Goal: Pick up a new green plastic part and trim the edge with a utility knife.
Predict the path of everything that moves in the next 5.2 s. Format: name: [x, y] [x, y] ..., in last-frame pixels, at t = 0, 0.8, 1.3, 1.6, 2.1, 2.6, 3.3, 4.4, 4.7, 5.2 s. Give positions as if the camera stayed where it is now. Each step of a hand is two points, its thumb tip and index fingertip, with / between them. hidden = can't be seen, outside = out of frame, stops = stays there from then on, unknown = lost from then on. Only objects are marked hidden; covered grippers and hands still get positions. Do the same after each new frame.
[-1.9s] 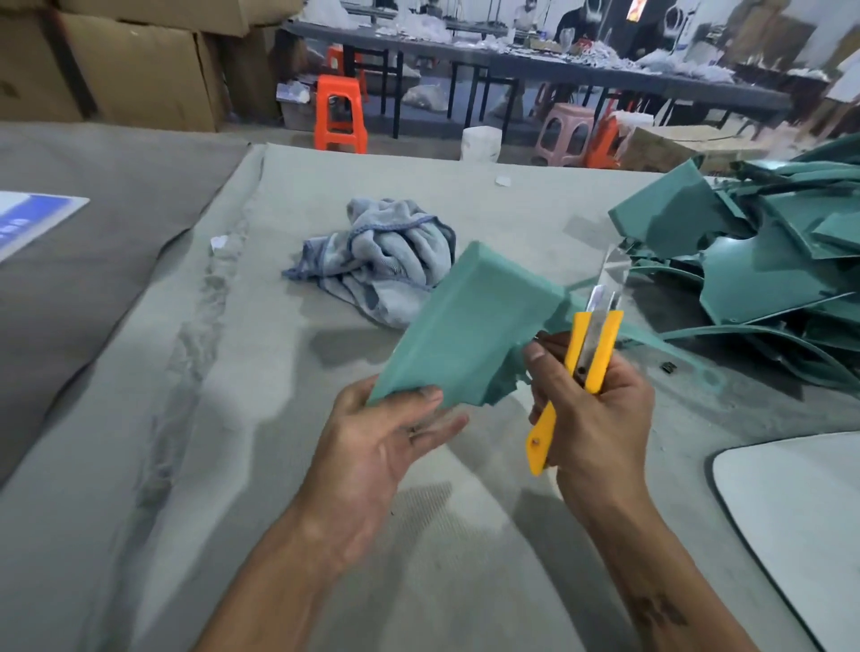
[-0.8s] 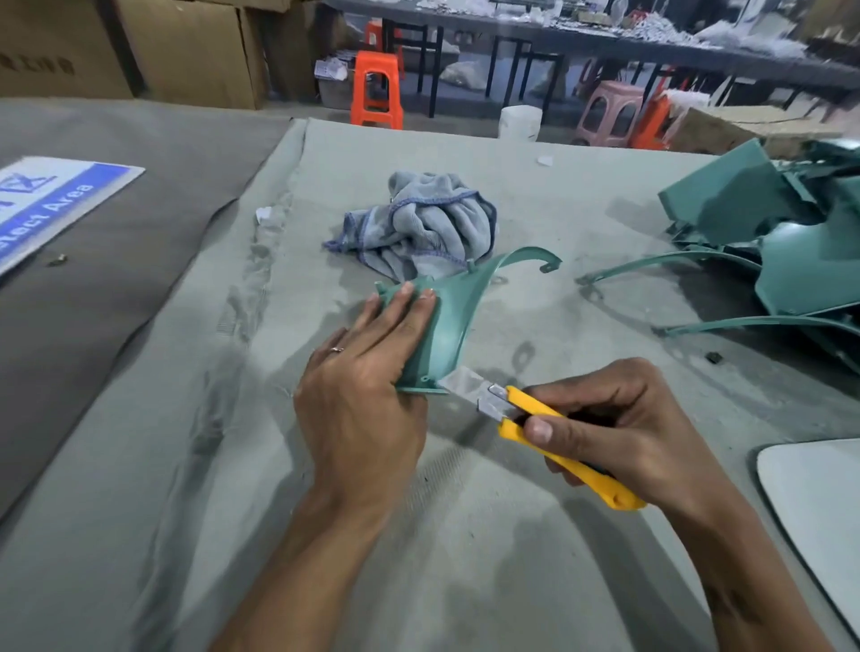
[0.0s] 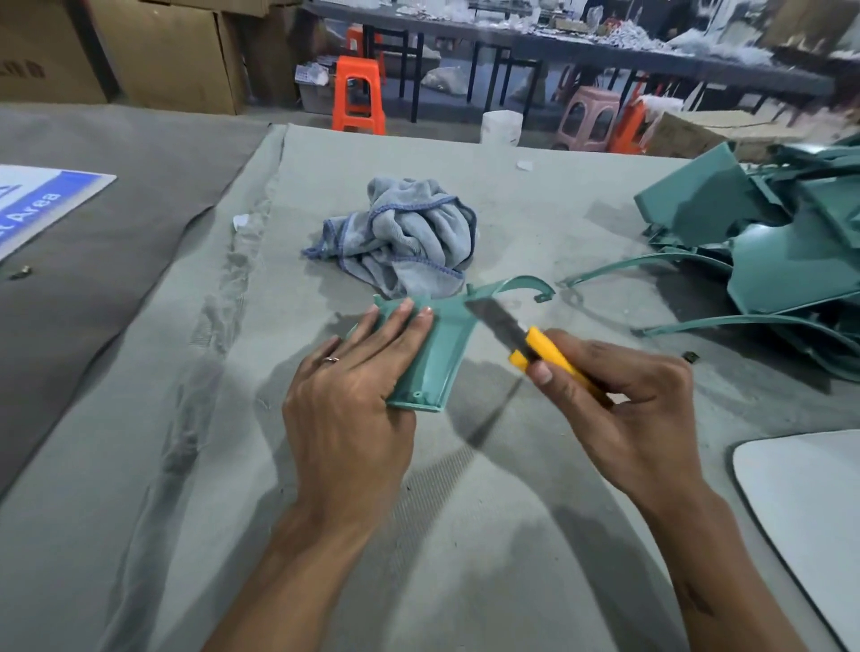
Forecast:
green plastic part: [433, 350] [454, 349] [462, 346] [461, 346] [437, 337] [594, 543] [512, 547] [510, 570] [497, 572] [474, 574]
yellow utility knife: [544, 356] [624, 314] [655, 315] [655, 330] [695, 341] [663, 356] [630, 318] [582, 328] [599, 334] [596, 338]
left hand: [390, 373]/[421, 309] [409, 357]/[443, 314] [411, 359]/[444, 316] [407, 353]/[444, 303] [439, 370]/[422, 353] [501, 367]/[556, 456] [501, 374]/[516, 375] [547, 407]/[537, 433] [534, 415]/[534, 439] [543, 434]/[528, 448]
right hand: [538, 358]/[531, 330] [631, 312]/[631, 288] [671, 308]/[653, 300] [665, 318]/[639, 330] [679, 290]/[664, 326] [654, 305]/[638, 298] [627, 310]/[623, 303] [604, 330]/[591, 288] [610, 326]/[601, 291] [594, 334]/[583, 309]

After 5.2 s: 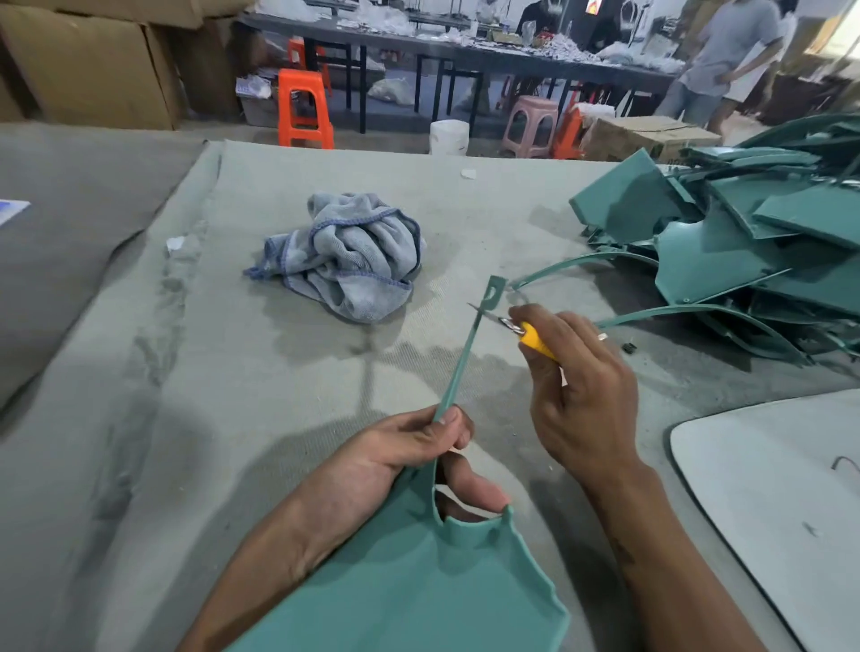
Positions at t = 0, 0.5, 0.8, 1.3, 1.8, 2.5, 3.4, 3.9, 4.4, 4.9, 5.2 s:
green plastic part: [423, 585] [404, 589] [412, 596] [403, 594] [407, 590] [460, 475] [411, 362] [432, 354] [409, 323] [402, 335] [401, 345]
yellow utility knife: [533, 339] [534, 343] [542, 348] [551, 341] [530, 345] [557, 330] [533, 366] [548, 365] [542, 355] [441, 385] [440, 377]
left hand: [483, 438]/[469, 453] [474, 455]/[471, 462] [475, 447]/[477, 472] [466, 449]/[462, 467] [467, 450]/[466, 469] [358, 347]/[364, 361] [321, 328]/[318, 317] [352, 349]/[339, 322] [373, 372]/[382, 332] [400, 362]/[372, 396] [398, 369]/[369, 429]
right hand: [531, 335]/[520, 311] [535, 333]/[527, 364] [540, 330]/[536, 363] [555, 317]/[532, 345] [531, 323]/[522, 359] [553, 309]/[560, 323] [484, 337]/[502, 348] [527, 310]/[517, 329] [573, 293]/[529, 319] [441, 374]/[419, 394] [439, 365]/[427, 386]

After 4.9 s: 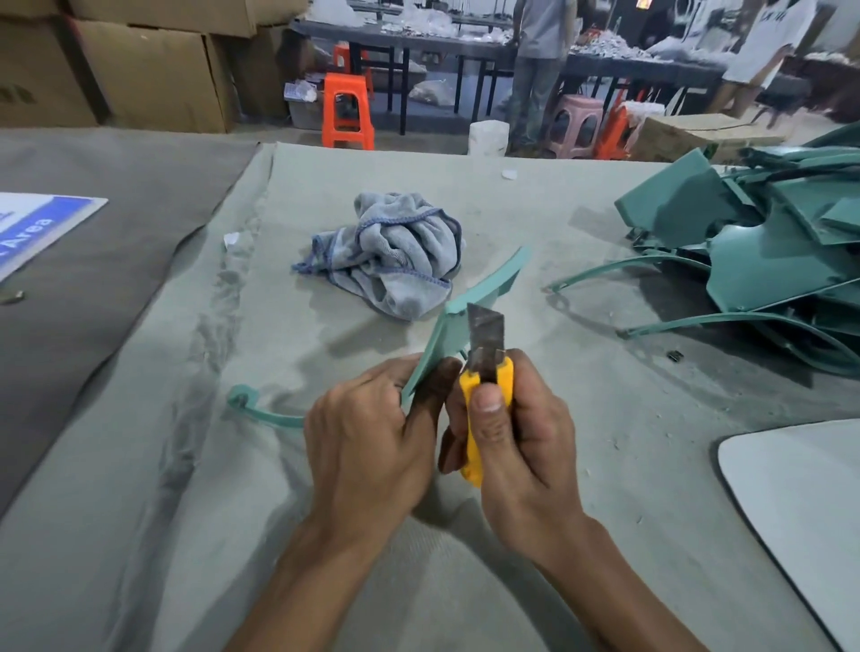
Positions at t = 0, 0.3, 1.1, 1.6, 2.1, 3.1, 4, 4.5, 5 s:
green plastic part: [446, 333] [445, 342] [463, 338] [477, 347] [508, 383] [504, 396] [527, 385] [529, 386] [534, 387]
yellow utility knife: [485, 383] [483, 375] [530, 368] [558, 362] [563, 395] [578, 365] [562, 392] [593, 400] [601, 374]
left hand: [443, 360]/[414, 391] [441, 366]/[412, 422] [457, 361]/[420, 417] [466, 375]/[418, 443] [450, 391]/[477, 363] [549, 479]/[482, 314] [486, 471]/[507, 327] [483, 462]/[505, 330] [486, 460]/[515, 340]
right hand: [486, 372]/[462, 391] [483, 363]/[470, 384] [532, 354]/[511, 379] [563, 330]/[536, 368] [619, 299]/[526, 330] [561, 338]/[533, 360] [579, 321]/[530, 367] [605, 341]/[553, 395] [627, 300]/[552, 353]

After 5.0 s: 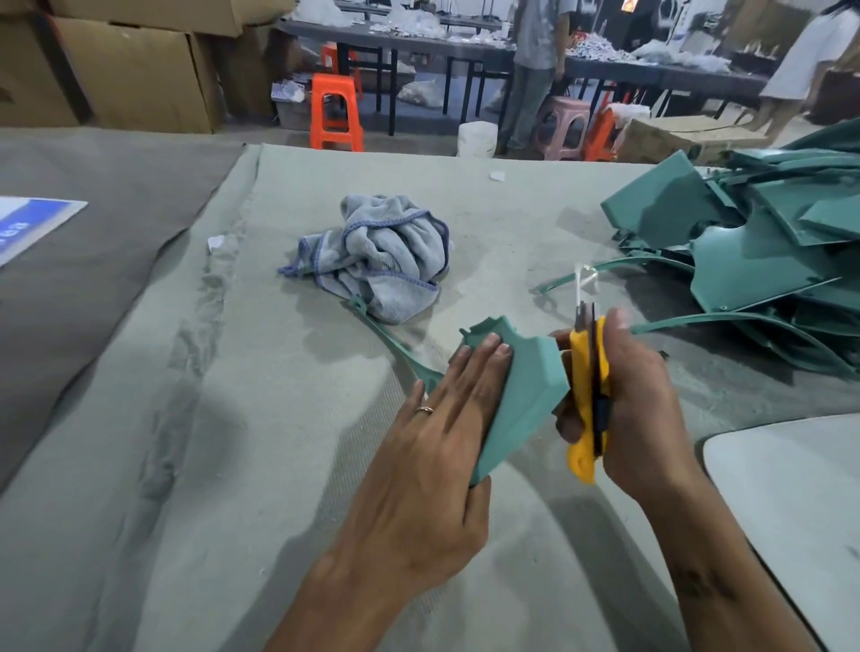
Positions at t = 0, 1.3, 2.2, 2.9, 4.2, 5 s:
green plastic part: [521, 390] [439, 343] [351, 329] [372, 330] [393, 333] [347, 313]
yellow utility knife: [587, 376] [551, 388] [465, 408] [522, 356] [550, 367] [605, 324]
left hand: [474, 464]/[501, 343] [390, 385]/[441, 330] [363, 345]/[361, 345] [370, 350]/[361, 346] [432, 364]/[437, 348] [357, 353]/[370, 336]
right hand: [611, 302]/[539, 356] [503, 350]/[485, 385] [445, 406]/[461, 445] [504, 348]/[511, 387] [515, 320]/[506, 385] [608, 309]/[585, 343]

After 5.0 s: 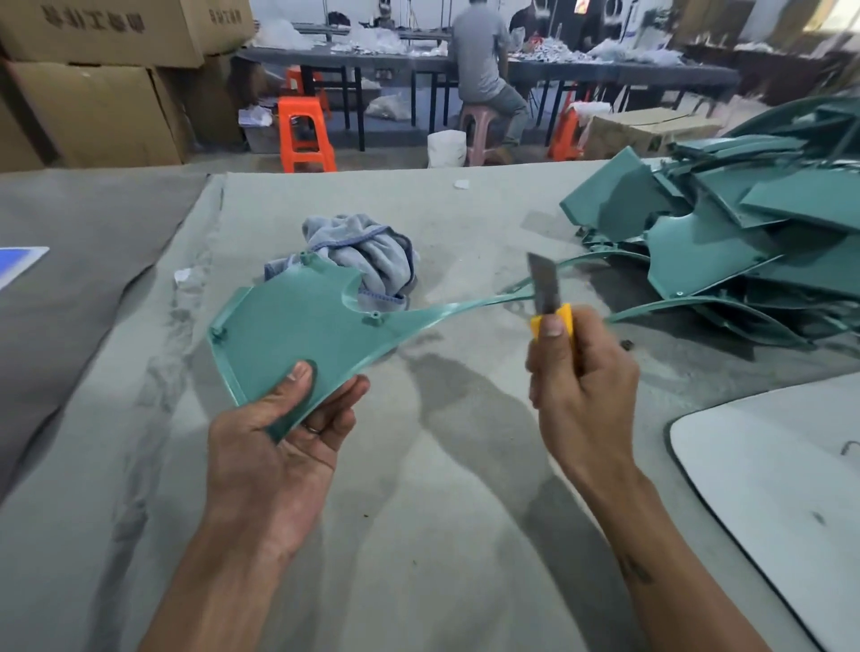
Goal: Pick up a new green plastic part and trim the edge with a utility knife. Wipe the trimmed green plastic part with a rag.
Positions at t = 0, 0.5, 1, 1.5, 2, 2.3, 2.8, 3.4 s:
green plastic part: [302, 336] [247, 328] [447, 385] [426, 377] [305, 363] [314, 371] [329, 357] [324, 253]
yellow utility knife: [551, 323] [577, 349] [608, 397] stops
blue-grey rag: [356, 253] [356, 253] [356, 253] [356, 253] [356, 253] [326, 281] [471, 177] [325, 338]
left hand: [317, 373]/[326, 356] [295, 350]/[301, 336] [373, 407]/[411, 344] [401, 417]/[406, 348] [299, 416]/[281, 357] [305, 418]/[288, 360] [296, 382]/[289, 344] [336, 372]/[339, 332]
right hand: [554, 308]/[539, 341] [581, 361]/[577, 355] [524, 325]/[426, 344] [455, 358]/[452, 319] [365, 301]/[288, 226] [331, 307]/[319, 283] [429, 223]/[495, 167] [346, 397]/[378, 294]

